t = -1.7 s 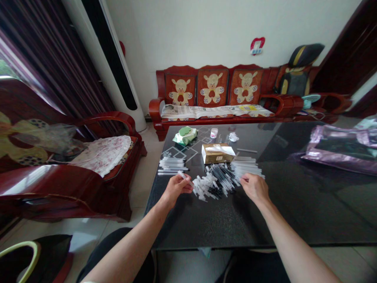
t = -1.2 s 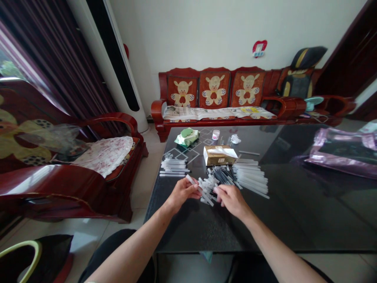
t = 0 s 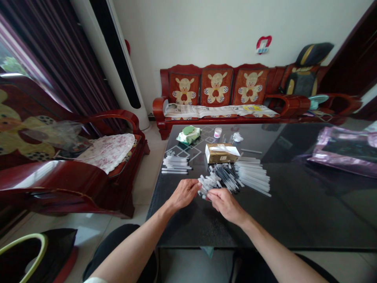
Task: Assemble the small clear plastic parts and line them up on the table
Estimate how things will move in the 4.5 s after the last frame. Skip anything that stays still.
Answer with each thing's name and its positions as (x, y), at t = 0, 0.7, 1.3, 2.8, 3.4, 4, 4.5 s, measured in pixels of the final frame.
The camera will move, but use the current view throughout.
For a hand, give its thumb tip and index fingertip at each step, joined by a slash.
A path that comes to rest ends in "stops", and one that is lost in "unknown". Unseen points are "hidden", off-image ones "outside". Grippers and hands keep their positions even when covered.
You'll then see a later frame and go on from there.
left hand: (201, 183)/(196, 195) (205, 189)/(203, 197) (202, 184)/(197, 196) (206, 189)/(203, 198) (205, 188)/(199, 198) (200, 182)/(195, 194) (204, 187)/(205, 191)

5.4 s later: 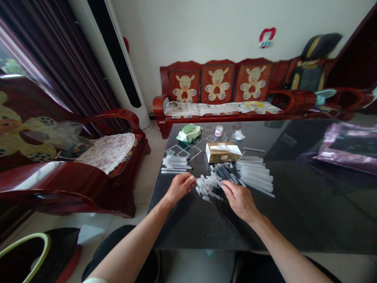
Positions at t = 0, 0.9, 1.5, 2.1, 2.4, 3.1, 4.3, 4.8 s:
translucent plastic pen barrel: (223, 185) (256, 183) (268, 174) (267, 174) (263, 174) (253, 172) hidden hidden
left hand: (195, 177)/(195, 184) (201, 186)/(201, 185) (203, 187)/(201, 186) (202, 186)/(200, 185) (203, 187)/(200, 185) (203, 187)/(200, 184) (194, 184)/(197, 176) (190, 180)/(193, 170)
right hand: (224, 187)/(220, 184) (252, 171)/(249, 169) (264, 166)/(263, 165) (262, 167)/(263, 167) unknown

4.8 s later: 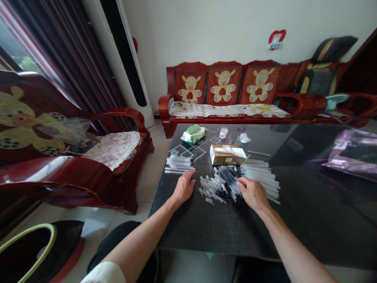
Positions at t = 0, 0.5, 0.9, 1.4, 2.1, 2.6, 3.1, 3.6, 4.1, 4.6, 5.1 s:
translucent plastic pen barrel: hidden (176, 178) (190, 186) (199, 173) (191, 176) (192, 176) (192, 176) (191, 176) stops
left hand: (193, 181)/(197, 172) (183, 178)/(185, 179) (206, 189)/(205, 190) (193, 173)/(195, 177) (197, 174)/(200, 180) (197, 174)/(200, 181) (196, 174)/(199, 180) (196, 174)/(199, 180) (196, 173)/(199, 180) stops
right hand: (239, 182)/(236, 183) (239, 182)/(237, 183) (219, 189)/(219, 199) (214, 187)/(212, 195) (210, 189)/(208, 201) (207, 195)/(210, 199) (208, 193)/(209, 199) (208, 192)/(209, 197) (210, 189)/(208, 197) stops

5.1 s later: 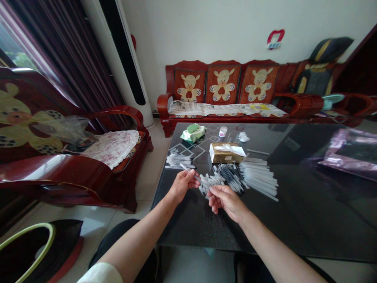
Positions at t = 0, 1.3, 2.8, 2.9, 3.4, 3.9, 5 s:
translucent plastic pen barrel: (190, 172) (172, 163) (205, 189) stops
left hand: (195, 170)/(198, 176) (178, 159)/(180, 164) (206, 184)/(203, 192) stops
right hand: (210, 187)/(209, 195) (221, 188)/(223, 194) (208, 193)/(207, 203) (208, 193)/(207, 203) (209, 192)/(212, 201) (208, 192)/(208, 203) (209, 193)/(208, 203)

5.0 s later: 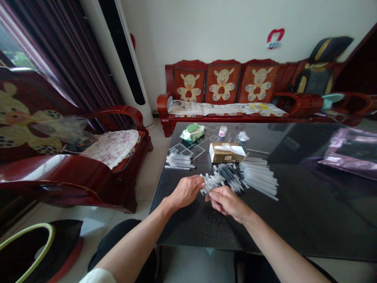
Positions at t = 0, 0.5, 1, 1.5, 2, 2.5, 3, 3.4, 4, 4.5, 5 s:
translucent plastic pen barrel: (206, 189) (207, 184) (207, 189) (189, 171) (212, 187) (226, 181) (253, 166) (262, 171) hidden hidden hidden
translucent plastic pen barrel: hidden hidden hidden hidden hidden hidden hidden hidden (178, 168) (176, 175) (192, 179)
left hand: (205, 183)/(202, 191) (204, 182)/(199, 193) (206, 185)/(203, 193) (192, 168)/(187, 180) (211, 186)/(204, 197) (206, 186)/(205, 193) (201, 185)/(201, 189) (192, 179)/(193, 182) (182, 176)/(183, 171) (181, 176)/(183, 174) (204, 186)/(205, 189)
right hand: (209, 192)/(208, 203) (212, 192)/(212, 197) (211, 193)/(210, 204) (221, 187)/(220, 191) (215, 188)/(215, 200) (224, 183)/(227, 193) (250, 168)/(247, 165) (257, 171)/(253, 170) (244, 170)/(240, 165) (234, 177)/(229, 171) (213, 187)/(213, 199)

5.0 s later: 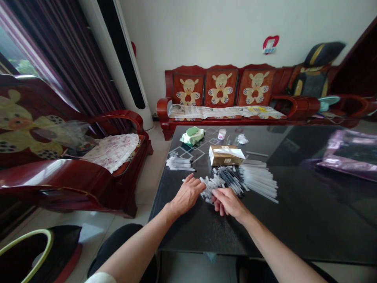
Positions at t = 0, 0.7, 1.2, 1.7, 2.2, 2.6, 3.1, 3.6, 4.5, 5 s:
translucent plastic pen barrel: (191, 182) (191, 176) stops
left hand: (204, 190)/(205, 192) (195, 174)/(198, 178) (195, 174)/(198, 178) (195, 174)/(197, 178) (194, 174)/(196, 178) (195, 174)/(197, 178) (195, 174)/(197, 178) (194, 174)/(197, 178) (191, 172)/(192, 175) (193, 173)/(193, 176)
right hand: (213, 190)/(213, 202) (214, 187)/(211, 198) (213, 189)/(211, 199) (211, 192)/(212, 199) (212, 190)/(210, 198) (212, 190)/(211, 198) (211, 192)/(212, 197) (211, 193)/(213, 197) (246, 177)/(246, 181) (234, 181)/(235, 186)

